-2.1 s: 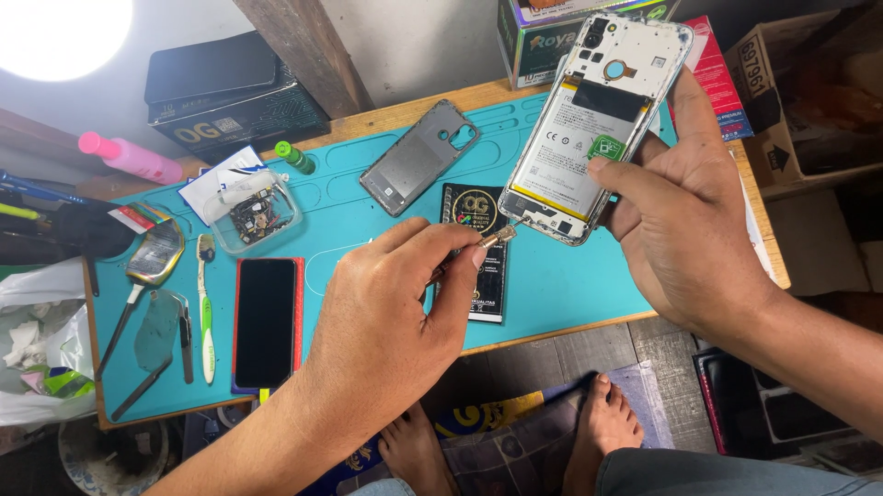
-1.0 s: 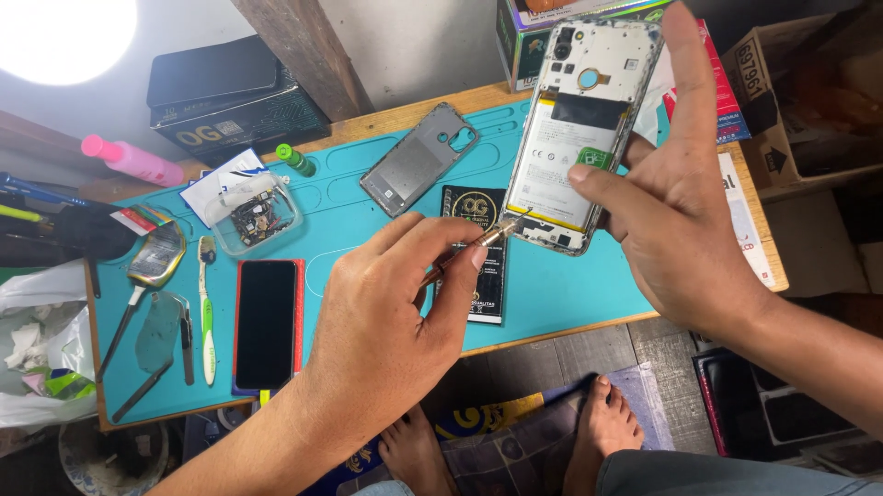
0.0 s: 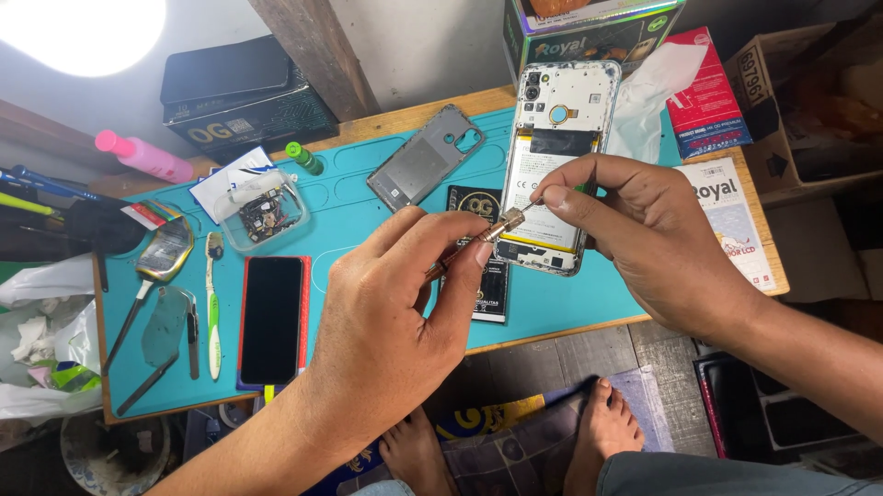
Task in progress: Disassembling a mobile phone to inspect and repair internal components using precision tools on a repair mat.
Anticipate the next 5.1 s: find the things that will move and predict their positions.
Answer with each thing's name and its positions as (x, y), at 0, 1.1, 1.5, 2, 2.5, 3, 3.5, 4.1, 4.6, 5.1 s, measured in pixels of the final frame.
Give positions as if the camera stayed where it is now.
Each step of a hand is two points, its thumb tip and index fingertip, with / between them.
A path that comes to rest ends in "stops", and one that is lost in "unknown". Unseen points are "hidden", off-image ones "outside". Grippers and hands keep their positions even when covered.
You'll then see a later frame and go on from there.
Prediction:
opened white smartphone with exposed battery: (556, 165) (552, 176) (572, 148) (578, 149) (578, 150) (579, 149) (579, 146) stops
metal precision screwdriver: (477, 241) (475, 239) (471, 269) stops
left hand: (481, 244)/(486, 236) (480, 242)/(485, 232) (476, 266)/(487, 266) stops
right hand: (553, 190)/(538, 194) (560, 186)/(520, 175) (563, 194)/(666, 48) (570, 193)/(635, 52) (568, 194)/(630, 53) (570, 194)/(625, 53) (565, 188)/(631, 46) (566, 190)/(651, 50) (565, 185)/(646, 41) (563, 187)/(645, 41)

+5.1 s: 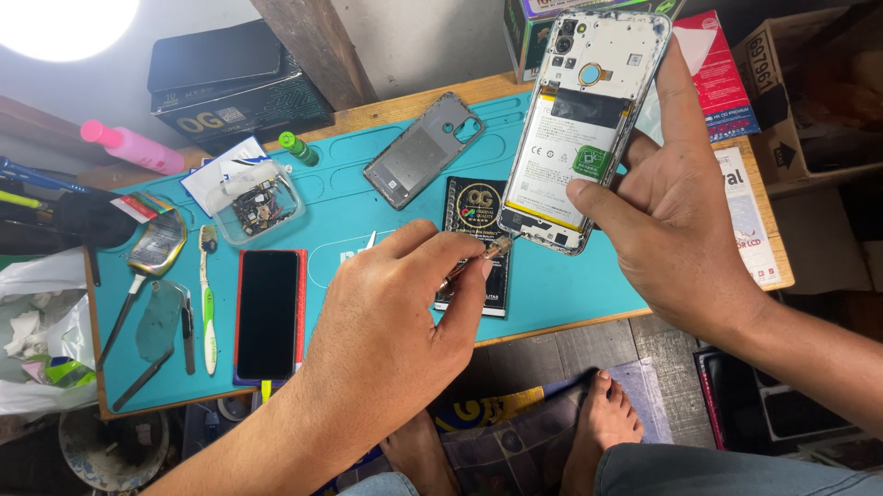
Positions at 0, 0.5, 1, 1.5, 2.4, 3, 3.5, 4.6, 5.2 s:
opened white smartphone with exposed battery: (584, 131) (585, 131) (583, 129) (583, 130) (563, 129) (564, 128) (562, 125) (577, 141) (567, 147)
metal precision screwdriver: (473, 260) (473, 261) (475, 260) (475, 260) (491, 252) (500, 247) (505, 238) (193, 93) (243, 90)
left hand: (476, 261)/(484, 261) (477, 262)/(483, 263) (473, 261)/(482, 264) (477, 261)/(483, 264) (447, 311)/(497, 232) (501, 258)/(481, 290) (505, 273)/(486, 253) (209, 86)/(192, 64) (247, 99)/(239, 89)
right hand: (566, 179)/(654, 24) (567, 181)/(655, 23) (566, 182)/(658, 21) (566, 180)/(660, 22) (553, 183)/(633, 30) (552, 181)/(628, 28) (549, 184)/(616, 28) (575, 177)/(626, 45) (563, 188)/(617, 53)

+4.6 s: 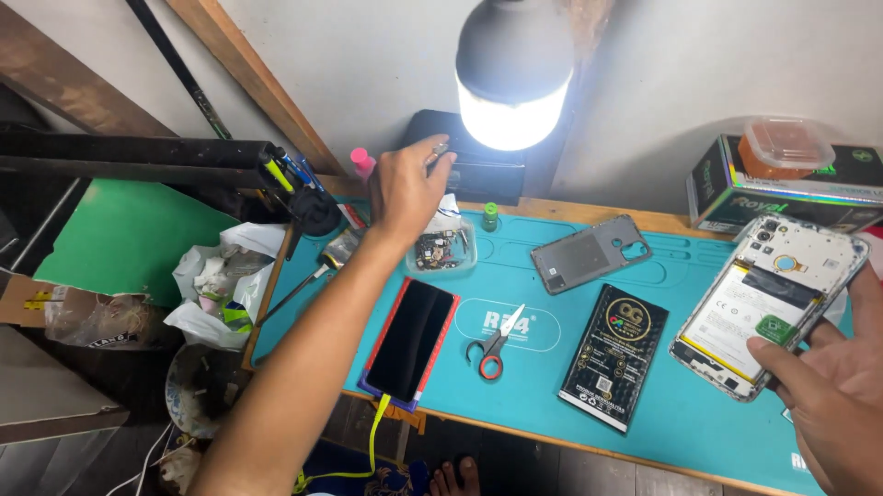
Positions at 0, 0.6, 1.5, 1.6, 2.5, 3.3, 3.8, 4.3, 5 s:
opened white smartphone with exposed battery: (767, 306) (754, 307) (742, 306) (736, 305) (733, 287) (716, 344) (714, 343) (736, 337) (733, 341)
metal precision screwdriver: (436, 156) (464, 162) (495, 215) (531, 253) (708, 287) (645, 365) (657, 375) (664, 368) (660, 369)
left hand: (452, 155)/(444, 136) (462, 169)/(461, 161) (503, 197)/(491, 211) (525, 247)/(527, 246) (737, 295)/(708, 308) (674, 378)/(681, 362) (677, 383)/(691, 359) (694, 378)/(699, 369) (689, 378)/(697, 366)
right hand: (756, 337)/(847, 247) (739, 342)/(833, 249) (729, 338)/(815, 248) (724, 334)/(803, 247) (722, 299)/(753, 247) (709, 363)/(687, 361) (697, 365)/(686, 367) (733, 359)/(716, 355) (736, 360)/(710, 357)

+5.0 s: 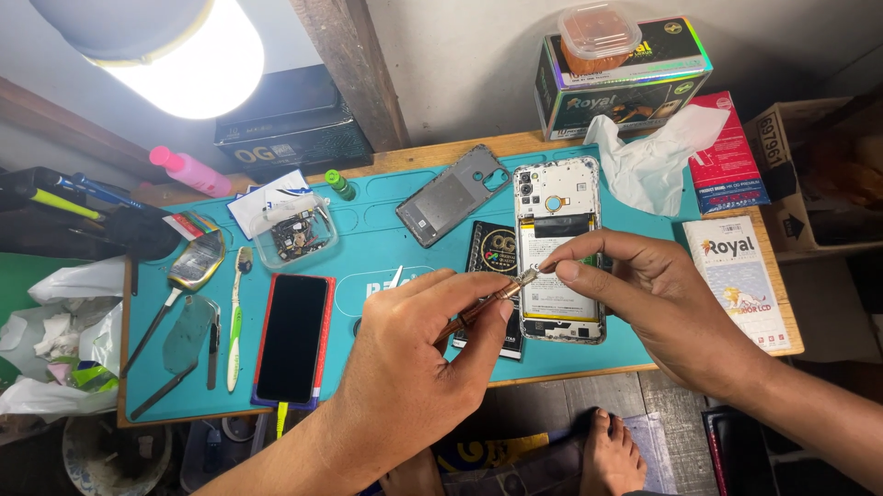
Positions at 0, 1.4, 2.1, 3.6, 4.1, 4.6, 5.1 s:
opened white smartphone with exposed battery: (560, 248) (555, 226) (552, 227) (552, 236) (553, 245) (556, 244) (561, 237)
metal precision screwdriver: (493, 299) hidden hidden (499, 277) (497, 281) stops
left hand: (504, 304)/(512, 289) (527, 348)/(536, 350) (560, 327)/(533, 337) (510, 283)/(512, 263) (513, 284)/(511, 276) (511, 284)/(510, 275) (494, 289)/(500, 283)
right hand: (564, 267)/(547, 270) (561, 254)/(558, 168) (559, 255)/(554, 171) (551, 258)/(537, 259) (573, 243)/(553, 247) (570, 241)/(552, 247) (573, 249)/(598, 134)

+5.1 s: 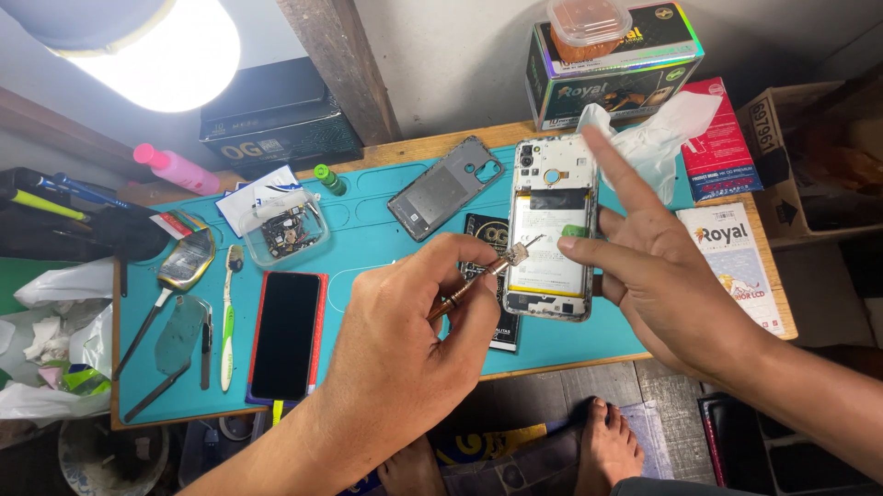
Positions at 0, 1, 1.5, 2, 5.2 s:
opened white smartphone with exposed battery: (552, 227) (573, 203) (570, 202) (565, 191) (564, 187)
metal precision screwdriver: (483, 277) (466, 302) (470, 303) hidden hidden
left hand: (484, 281)/(489, 275) (467, 304)/(477, 304) (469, 308)/(483, 303) (459, 306)/(482, 294) unknown
right hand: (563, 239)/(587, 122) (579, 230)/(600, 115) (573, 235)/(607, 109) (568, 229)/(615, 102) (569, 216)/(609, 104)

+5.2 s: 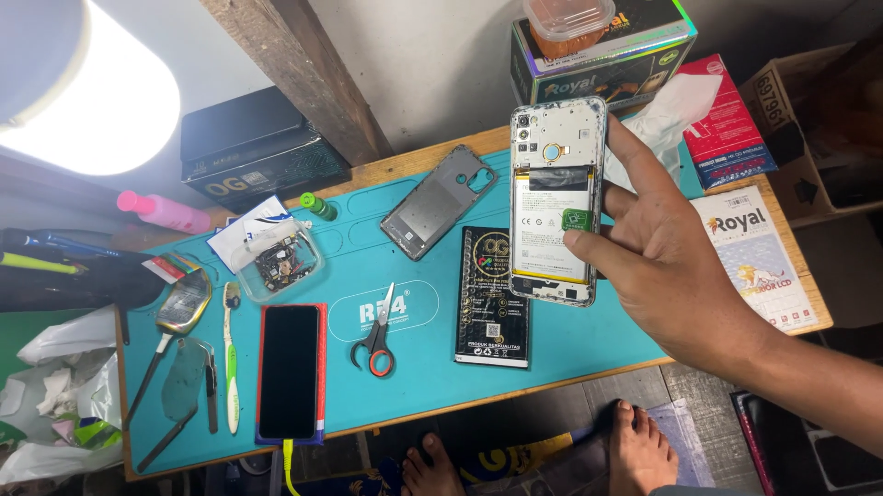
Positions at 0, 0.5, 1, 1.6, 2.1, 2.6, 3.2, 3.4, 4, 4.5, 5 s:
opened white smartphone with exposed battery: (557, 200) (548, 207) (544, 202) (535, 245) (526, 251) (527, 255) (526, 252) (528, 250) (523, 258) (525, 256) (529, 246)
metal precision screwdriver: hidden hidden (443, 455) (476, 292) (482, 300) (484, 299) (478, 292) (477, 293) (480, 292) (481, 293) (471, 299)
right hand: (566, 232)/(598, 107) (559, 238)/(591, 111) (553, 232)/(569, 121) (531, 268)/(519, 265) (522, 273)/(522, 290) (527, 273)/(518, 286) (531, 264)/(519, 262) (540, 251)/(525, 248) (540, 251)/(519, 249) (543, 247)/(520, 258) (532, 260)/(508, 243)

